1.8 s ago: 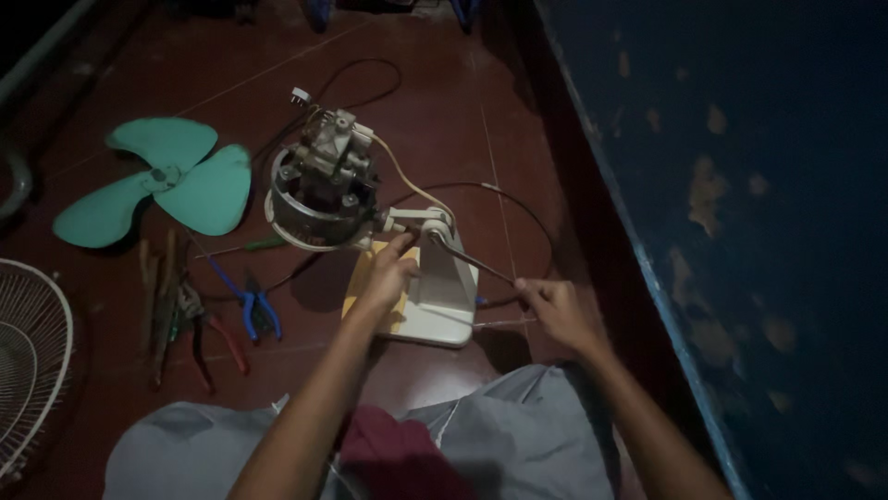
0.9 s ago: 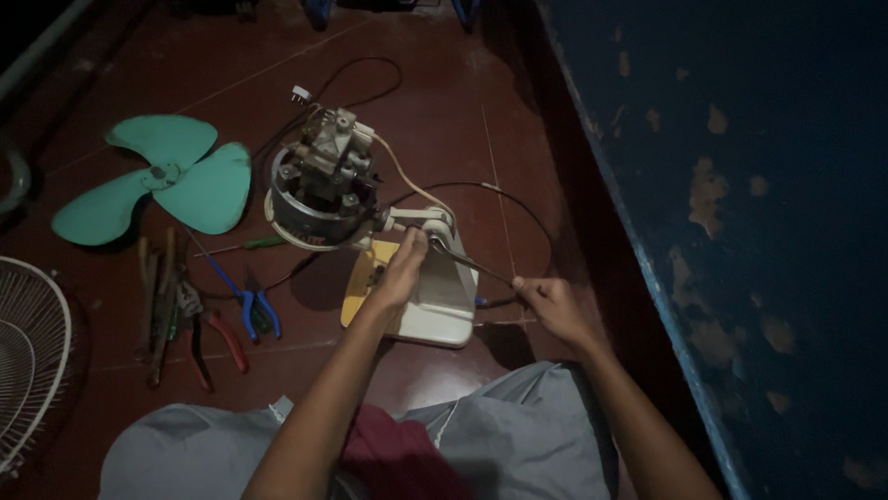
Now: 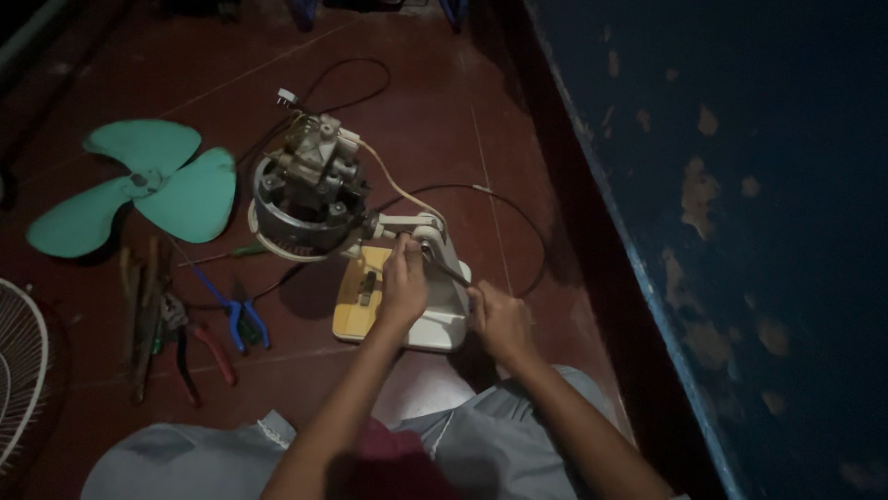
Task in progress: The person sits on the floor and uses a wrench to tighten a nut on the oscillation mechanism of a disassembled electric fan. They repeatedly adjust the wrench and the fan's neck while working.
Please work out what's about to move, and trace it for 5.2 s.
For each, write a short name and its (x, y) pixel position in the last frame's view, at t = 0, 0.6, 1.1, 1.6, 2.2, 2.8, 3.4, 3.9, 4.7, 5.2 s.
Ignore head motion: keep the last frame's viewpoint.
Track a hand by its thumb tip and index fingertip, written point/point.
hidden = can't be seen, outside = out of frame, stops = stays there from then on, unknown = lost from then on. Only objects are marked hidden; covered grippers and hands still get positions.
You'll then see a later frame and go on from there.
metal ring wrench: (465, 283) (471, 273) (473, 271) (472, 268) (474, 272) (477, 270) (480, 275) stops
left hand: (414, 237)/(414, 234) (428, 240)/(427, 246) (436, 230)/(435, 246) (472, 253)/(432, 240) (460, 248)/(427, 229) (410, 258)/(415, 229) (461, 204)/(442, 238) (467, 199)/(451, 217) (480, 230)/(452, 228) (469, 229)/(448, 229)
right hand: (472, 288)/(481, 300) (478, 277)/(479, 277) (460, 275)/(472, 280) (475, 275)/(472, 262) (472, 278)/(473, 276) (475, 278)/(478, 280) (481, 274)/(492, 294) (481, 281)/(483, 292) (484, 279)/(476, 276) (486, 282)/(480, 280)

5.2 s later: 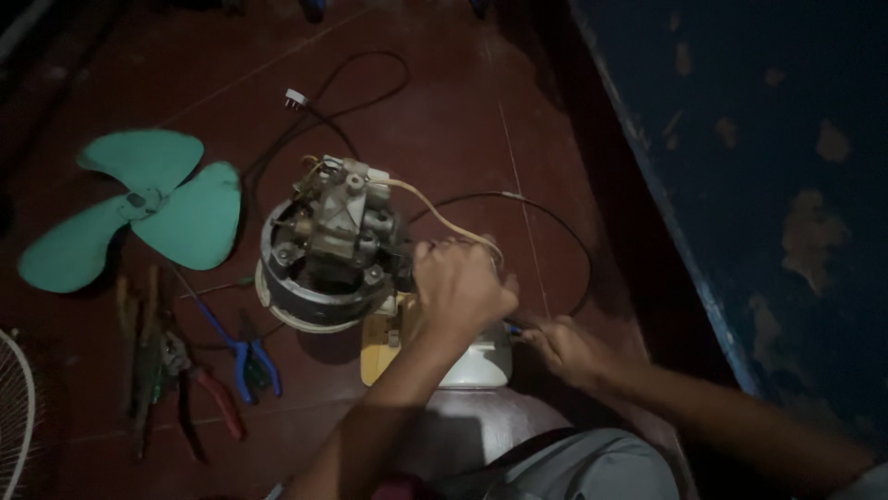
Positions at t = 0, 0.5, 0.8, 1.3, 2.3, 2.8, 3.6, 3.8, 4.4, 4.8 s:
metal ring wrench: (524, 325) (525, 319) (531, 315) (521, 306) (545, 307) (538, 306) stops
disassembled table fan with exposed motor: (402, 275) (403, 275) (405, 274) (412, 286) (435, 278) (437, 276) (430, 281) (428, 275) (413, 275) (416, 276)
left hand: (510, 281)/(484, 278) (492, 277)/(479, 279) (495, 269)/(487, 266) (533, 290)/(482, 238) (512, 305)/(512, 277) (572, 271)/(525, 260) (490, 310)/(477, 244) (518, 319)/(497, 229) (523, 281)/(508, 231) (513, 270)/(512, 230)
right hand: (525, 333)/(516, 325) (527, 326)/(516, 315) (532, 320)/(527, 322) (527, 310)/(533, 318) (636, 310)/(617, 335) (631, 306)/(613, 331) (629, 310)/(608, 334) (626, 307)/(605, 332) stops

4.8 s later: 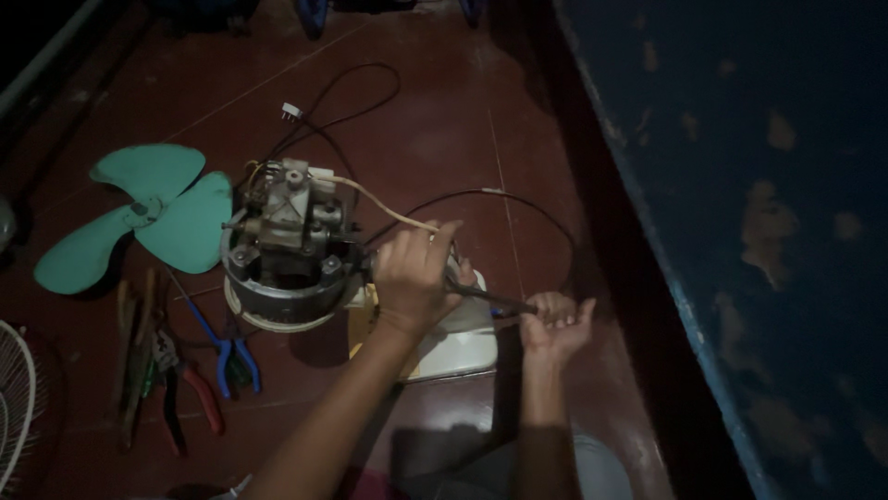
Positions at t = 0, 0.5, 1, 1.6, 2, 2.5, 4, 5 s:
metal ring wrench: (508, 303) (507, 300) (509, 292) (509, 294) (505, 284) (454, 309) (403, 325) (404, 327)
disassembled table fan with exposed motor: (368, 268) (370, 276) (374, 280) (375, 273) (373, 263) (340, 244) (315, 246) (326, 243)
left hand: (458, 260)/(451, 221) (467, 267)/(459, 231) (471, 267)/(459, 232) (487, 349)/(428, 307) (472, 255)/(440, 258) (436, 279)/(409, 250) (396, 295)/(362, 254) (338, 248)/(359, 238)
right hand: (595, 300)/(572, 323) (597, 293)/(576, 321) (597, 280)/(580, 311) (598, 287)/(577, 317) (602, 288)/(576, 313) (529, 307)/(518, 338) (416, 345)/(421, 356) (416, 346)/(418, 356)

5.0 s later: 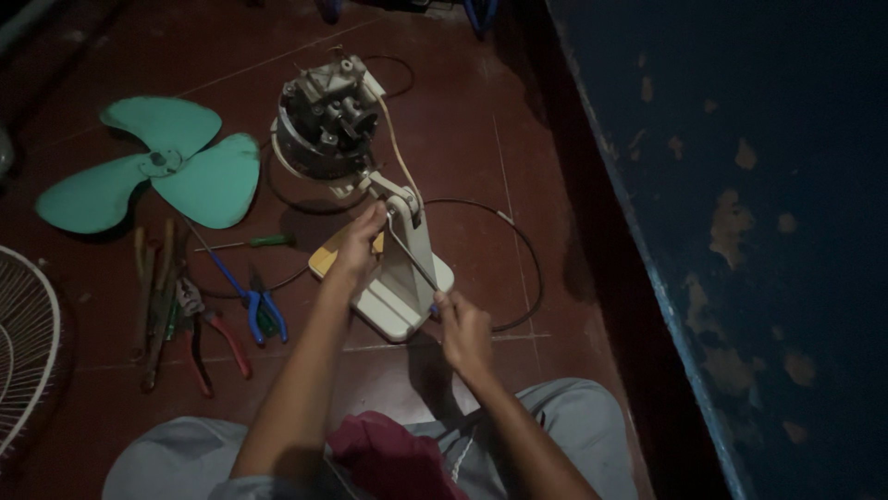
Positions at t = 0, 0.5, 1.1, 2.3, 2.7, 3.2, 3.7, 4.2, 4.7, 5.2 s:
left hand: (380, 203)/(391, 201) (387, 209)/(400, 207) (385, 205)/(396, 202) (386, 209)/(386, 207) (385, 208)/(388, 206) (378, 213)/(388, 209) (402, 222)/(393, 220) (426, 264)/(392, 204) (434, 249)/(409, 214) (438, 248)/(419, 217)
right hand: (441, 295)/(438, 307) (451, 290)/(453, 300) (457, 278)/(465, 284) (445, 287)/(450, 291) (445, 279)/(452, 281) (451, 279)/(457, 281) (434, 289)/(443, 292) (434, 287)/(444, 291) (439, 288)/(441, 302) (442, 290)/(443, 305)

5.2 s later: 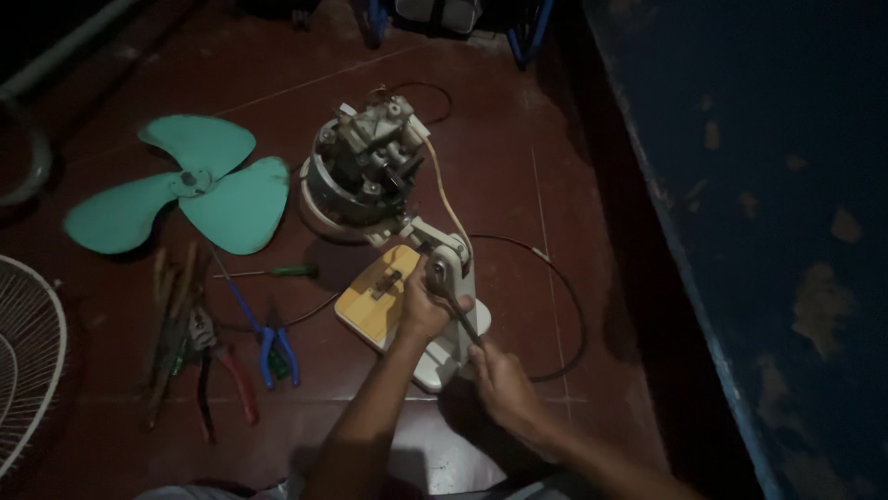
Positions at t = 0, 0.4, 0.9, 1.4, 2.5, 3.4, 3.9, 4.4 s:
metal ring wrench: (470, 332) (476, 332) (485, 333) (499, 321) (486, 328) (474, 333) (470, 329) (478, 327)
left hand: (472, 299)/(453, 263) (474, 300)/(455, 266) (477, 299)/(459, 265) (470, 300)/(443, 275) (473, 276)/(435, 257) stops
right hand: (474, 346)/(472, 361) (479, 347)/(480, 359) (492, 351)/(492, 375) (505, 338)/(524, 371) (494, 340)/(499, 355) (483, 343)/(489, 373) (477, 339)/(480, 365) (484, 335)/(489, 350)

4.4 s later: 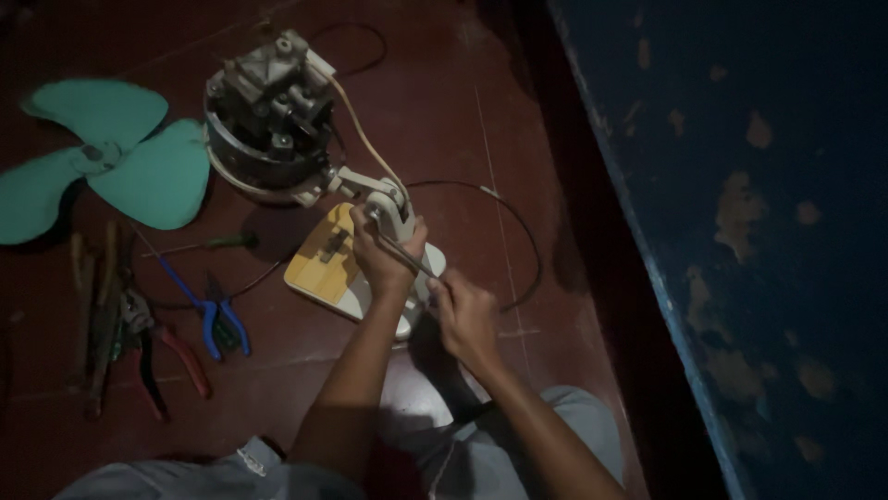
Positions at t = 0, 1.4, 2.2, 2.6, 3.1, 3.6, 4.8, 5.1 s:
metal ring wrench: (425, 272) (420, 267) (420, 269) (424, 256) (415, 264) (425, 267) (452, 236) (480, 269)
disassembled table fan with exposed motor: (334, 190) (335, 191) (341, 190) (340, 188) (342, 187) (340, 192) (328, 185) (361, 190)
left hand: (419, 219)/(372, 208) (361, 207)/(360, 205) (369, 202)/(373, 194) (428, 245)/(367, 197) (427, 227)/(377, 199) (423, 236)/(392, 198) (422, 228)/(384, 202) (437, 240)/(414, 195)
right hand: (431, 280)/(439, 294) (430, 274)/(434, 282) (424, 280)/(431, 284) (433, 264)/(429, 277) (418, 275)/(418, 272) (428, 280)/(431, 284) (453, 270)/(461, 266) (479, 280)/(482, 286)

